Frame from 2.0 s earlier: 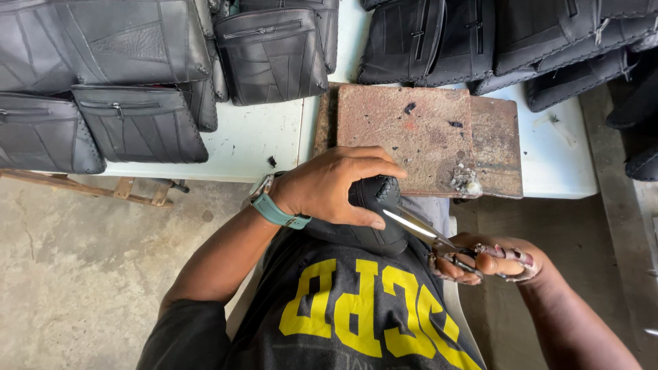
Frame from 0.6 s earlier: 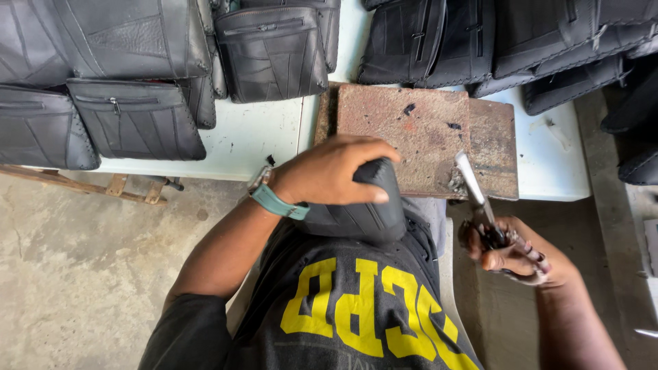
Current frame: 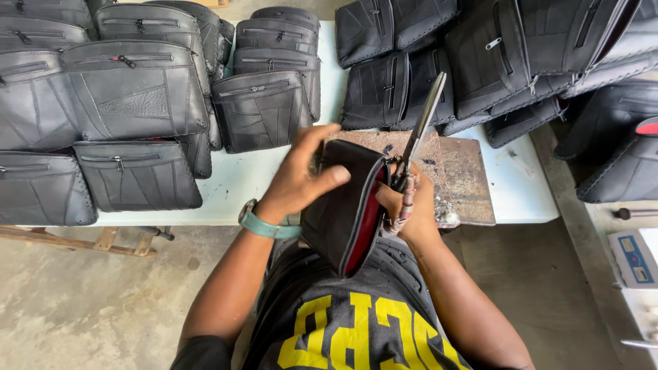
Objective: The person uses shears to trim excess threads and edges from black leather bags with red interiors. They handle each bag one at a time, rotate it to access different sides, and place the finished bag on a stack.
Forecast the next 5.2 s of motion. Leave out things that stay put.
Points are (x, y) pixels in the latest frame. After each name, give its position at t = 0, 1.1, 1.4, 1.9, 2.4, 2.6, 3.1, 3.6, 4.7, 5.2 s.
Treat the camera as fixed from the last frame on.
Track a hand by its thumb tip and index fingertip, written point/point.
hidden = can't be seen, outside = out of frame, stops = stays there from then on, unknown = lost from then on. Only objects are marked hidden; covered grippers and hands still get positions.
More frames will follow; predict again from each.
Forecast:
metal shears with wrapped handles: (405, 170) (408, 198) (356, 224) (443, 229) (429, 268) (432, 269) (435, 272) (436, 270) (458, 285) (438, 187)
black leather bag with red lining: (344, 208) (370, 252) (380, 249) (358, 236) (369, 248) (370, 248) (369, 245) (376, 248) (366, 248) (345, 241)
left hand: (349, 177)/(340, 131) (365, 187)/(361, 172) (360, 181)/(363, 164) (356, 196)/(357, 170) (388, 207)/(392, 187) (387, 204)/(393, 186) (390, 203)/(399, 188) (397, 203)/(404, 189) (387, 202)/(397, 187) (348, 220)/(360, 210)
right hand: (375, 186)/(383, 176) (389, 220)/(403, 199) (385, 216)/(383, 196) (458, 252)/(441, 267) (456, 270)/(451, 308) (454, 273)/(449, 305) (440, 288)/(440, 284) (420, 283)/(446, 282) (447, 311)/(467, 309) (446, 205)/(453, 195)

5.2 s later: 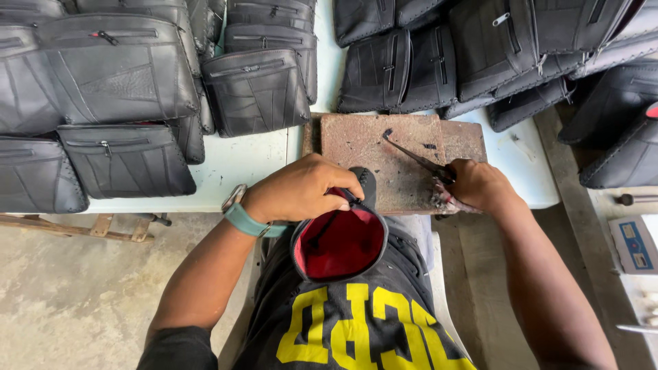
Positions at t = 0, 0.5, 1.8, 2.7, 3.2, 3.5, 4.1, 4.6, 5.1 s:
black leather bag with red lining: (337, 234) (358, 182) (272, 89) (257, 118) stops
black leather bag with red lining: (419, 9) (419, 9) (419, 9) outside outside (440, 15) (447, 57) stops
black leather bag with red lining: (364, 18) (364, 18) (364, 18) (364, 18) outside outside (388, 117) (373, 192) (343, 208)
black leather bag with red lining: (118, 70) (118, 70) (118, 70) (118, 70) (118, 70) (118, 70) (118, 70) (118, 70) (119, 106)
left hand: (342, 208)/(355, 196) (304, 140)/(303, 134) (239, 98)/(209, 65) (266, 74)/(248, 32) (380, 5)/(377, 8) (351, 1)/outside (318, 180)/(322, 155) (291, 226)/(293, 206) (149, 161)/(85, 134)
right hand: (445, 188)/(452, 178) (376, 193)/(390, 124) (318, 121)/(331, 97) outside (454, 5)/outside (452, 58)/(484, 20) (520, 160)/(549, 103) (396, 207)/(401, 150) (397, 202)/(392, 189)

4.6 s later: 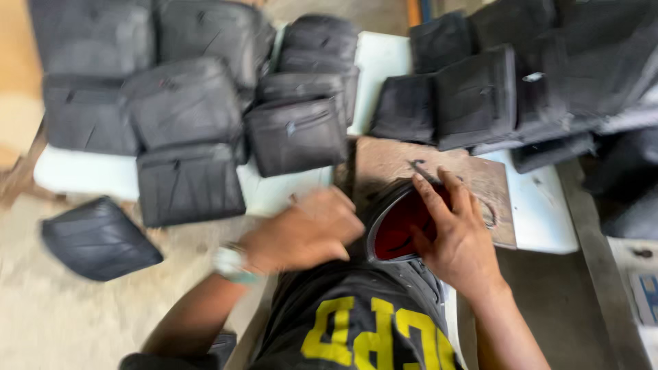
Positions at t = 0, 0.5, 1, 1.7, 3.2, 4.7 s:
metal shears with wrapped handles: (452, 190) (452, 190) (452, 190) (452, 190) (473, 229) (450, 271)
black leather bag with red lining: (403, 221) (367, 237) (362, 247) (359, 230) (363, 252) (373, 255)
black leather bag with red lining: (185, 106) (190, 128) (200, 117) (210, 111) stops
left hand: (329, 243)/(336, 224) (199, 177)/(153, 149) (188, 152)/(152, 132) (303, 237)/(321, 176) (391, 229)/(396, 213) (400, 259)/(410, 217)
right hand: (424, 236)/(433, 185) (422, 234)/(419, 221) (406, 236)/(414, 230) (411, 256)/(421, 244) (475, 253)/(481, 244) (485, 282)/(474, 302)

